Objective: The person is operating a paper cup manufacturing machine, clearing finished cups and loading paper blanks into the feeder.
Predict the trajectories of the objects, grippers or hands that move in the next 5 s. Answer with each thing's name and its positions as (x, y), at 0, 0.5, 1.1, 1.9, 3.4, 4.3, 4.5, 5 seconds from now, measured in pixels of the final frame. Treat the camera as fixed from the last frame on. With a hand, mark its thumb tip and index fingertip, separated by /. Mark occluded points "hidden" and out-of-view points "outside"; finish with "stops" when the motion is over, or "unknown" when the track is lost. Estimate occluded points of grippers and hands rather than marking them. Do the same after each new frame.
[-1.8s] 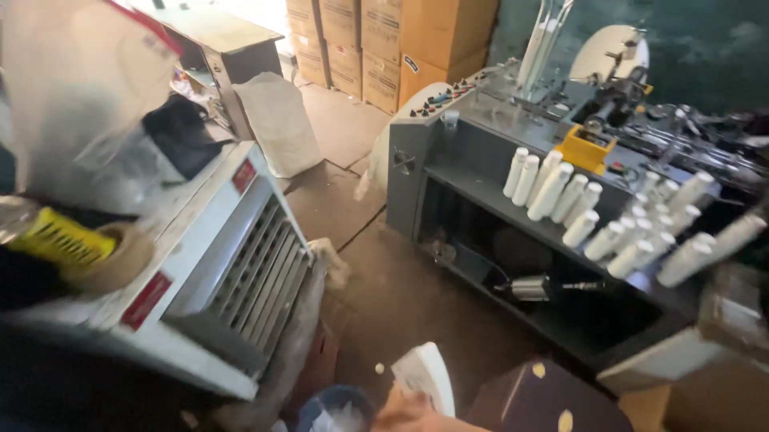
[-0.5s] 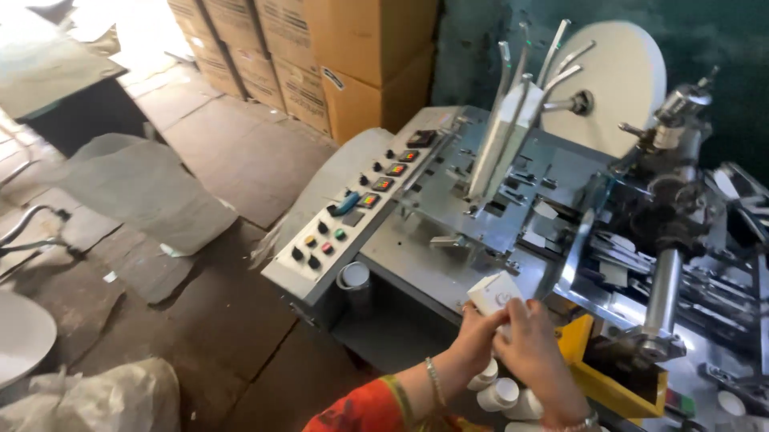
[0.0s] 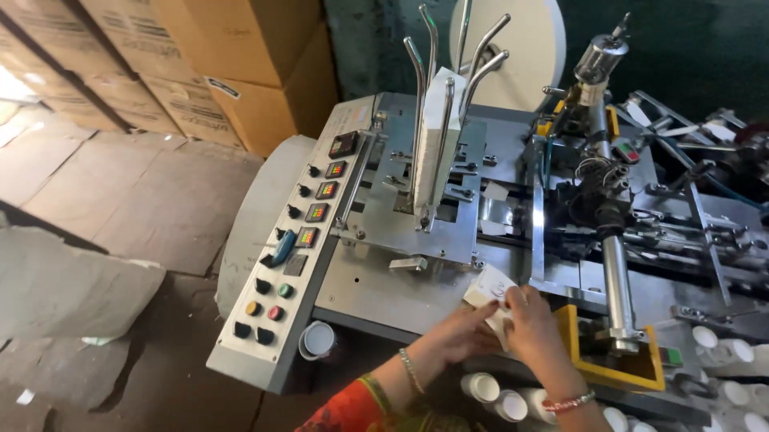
small stack of printed paper cup blanks: hidden hidden (412, 358) (392, 360) (375, 306) (375, 306) (375, 306) (389, 316)
thin bunch of paper cup blanks: hidden hidden hidden hidden (408, 357) (385, 360) (384, 328) hidden
left hand: (496, 309)/(500, 320) (430, 344)/(435, 359) (394, 373)/(393, 365) (395, 374)/(399, 365) (391, 369)/(400, 362) (389, 378)/(389, 365) (388, 344)/(391, 336) (376, 332)/(377, 301)
right hand: (505, 322)/(508, 300) (507, 308)/(522, 298) (427, 368)/(426, 349) (389, 343)/(407, 351) (420, 371)/(419, 347) (383, 345)/(398, 347) (381, 326)/(397, 325) (417, 309)/(420, 297)

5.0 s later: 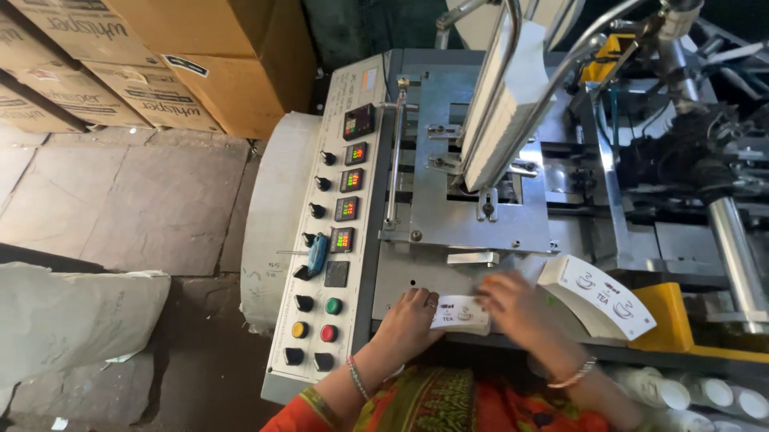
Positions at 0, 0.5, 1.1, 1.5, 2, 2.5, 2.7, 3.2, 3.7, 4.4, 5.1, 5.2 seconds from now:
large stack of printed paper cup blanks: (598, 298) (584, 294) (597, 299) (597, 299) (597, 299) (597, 299) (597, 299) (590, 293) (604, 317) stops
thin bunch of paper cup blanks: hidden hidden (492, 377) (471, 378) (459, 367) hidden hidden hidden hidden hidden hidden hidden
thin bunch of paper cup blanks: hidden hidden hidden hidden hidden hidden hidden hidden (496, 371) (475, 382) (453, 308) (459, 285)
left hand: (442, 334)/(435, 299) (446, 318)/(438, 288) (476, 394)/(480, 384) (479, 408)/(468, 383) (466, 379)/(461, 366) (451, 321)/(439, 293) (448, 321)/(430, 287) (442, 298)/(430, 284) (477, 390)/(475, 375) (476, 400)/(465, 374) (455, 322)/(449, 307) (451, 300)/(448, 291)
right hand: (482, 302)/(482, 287) (582, 302)/(595, 289) (505, 387)/(501, 364) (497, 398)/(490, 386) (456, 351)/(474, 354) (465, 304)/(462, 286) (493, 295)/(495, 282) (588, 305)/(599, 288) (513, 397)/(508, 367) (492, 402)/(479, 366) (458, 324)/(462, 289) (465, 304)/(460, 272)

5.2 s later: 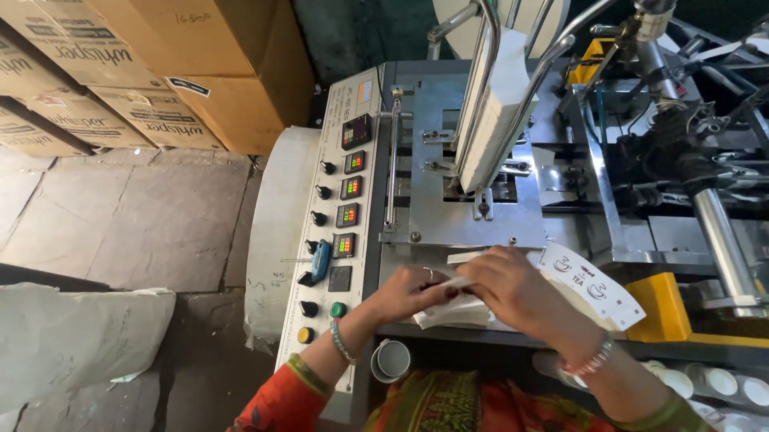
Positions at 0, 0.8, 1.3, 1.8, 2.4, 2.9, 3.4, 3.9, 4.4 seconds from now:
small stack of printed paper cup blanks: (454, 314) (468, 312) (469, 306) (466, 326) (446, 270) (459, 221) (509, 37) hidden hidden
left hand: (450, 300)/(447, 293) (443, 321)/(456, 293) (459, 328)/(455, 289) (436, 317)/(448, 296) (461, 242)/(445, 194) (392, 227)/(398, 195) (417, 269)/(425, 281) (423, 286)/(425, 295) (448, 316)/(440, 321)
right hand: (463, 303)/(457, 272) (477, 330)/(474, 294) (488, 330)/(501, 252) (479, 347)/(477, 294) (456, 285)/(451, 274) (501, 253)/(514, 233) (504, 95)/(537, 81) (501, 220)/(489, 162) (575, 304)/(585, 288)

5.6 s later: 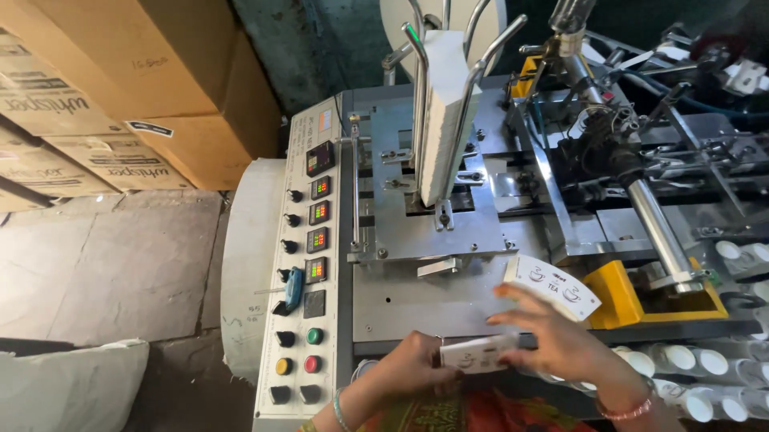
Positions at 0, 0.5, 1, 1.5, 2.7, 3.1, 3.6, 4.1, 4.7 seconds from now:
small stack of printed paper cup blanks: (477, 353) (453, 375) (448, 375) (444, 338) (440, 318) stops
thin bunch of paper cup blanks: hidden hidden hidden hidden hidden (459, 353) (458, 363) (458, 373) hidden
left hand: (458, 372)/(458, 367) (462, 399)/(452, 379) (460, 391)/(454, 376) (441, 350)/(442, 354) (437, 337)/(431, 304) (458, 366)/(460, 363) (457, 403)/(461, 386) (448, 386)/(446, 373) (435, 336)/(423, 302)
right hand: (499, 357)/(491, 329) (477, 385)/(468, 370) (444, 357)/(463, 357) (445, 342)/(457, 316) (550, 296)/(559, 283) (480, 372)/(481, 360) (480, 396)/(469, 381) (480, 377)/(467, 370) (453, 317)/(454, 300)

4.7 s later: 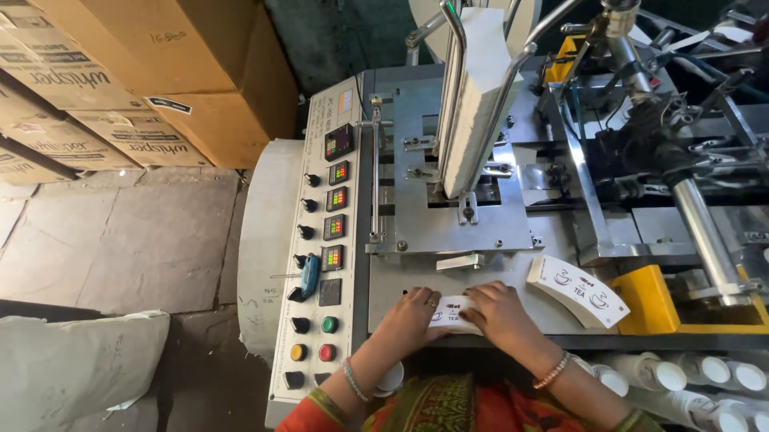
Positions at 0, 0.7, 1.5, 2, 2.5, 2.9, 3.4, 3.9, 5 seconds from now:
large stack of printed paper cup blanks: (578, 292) (578, 292) (578, 292) (578, 292) (578, 292) (560, 285) (576, 297) stops
thin bunch of paper cup blanks: hidden (530, 295) (469, 384) (467, 370) hidden hidden hidden hidden hidden
thin bunch of paper cup blanks: hidden hidden hidden hidden hidden hidden (498, 337) (481, 388) (452, 291)
left hand: (447, 334)/(438, 298) (462, 331)/(466, 333) (472, 405)/(468, 378) (457, 381)/(456, 370) (450, 336)/(435, 298) (442, 332)/(430, 297) (475, 363)/(470, 353) (475, 400)/(471, 394) (453, 309)/(448, 298)
right hand: (467, 315)/(469, 297) (541, 322)/(548, 311) (496, 392)/(481, 377) (490, 374)/(479, 360) (468, 312)/(468, 292) (557, 303)/(559, 284) (520, 351)/(521, 322) (500, 390)/(500, 383) (465, 306)/(461, 282)

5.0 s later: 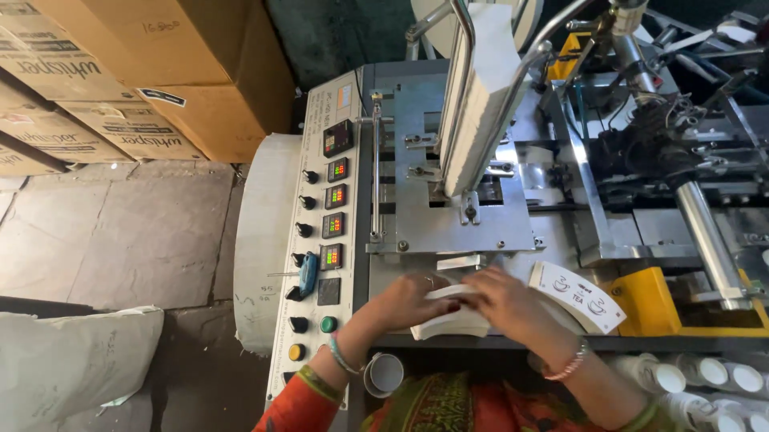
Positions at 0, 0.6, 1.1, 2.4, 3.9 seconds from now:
small stack of printed paper cup blanks: (452, 322) (457, 337) (475, 297) (436, 265) hidden
left hand: (452, 310)/(448, 298) (456, 354)/(447, 330) (450, 321)/(453, 295) (455, 242)/(432, 197) (447, 309)/(443, 310)
right hand: (465, 307)/(461, 282) (465, 353)/(468, 321) (487, 319)/(483, 284) (449, 285)/(442, 274) (564, 303)/(569, 284)

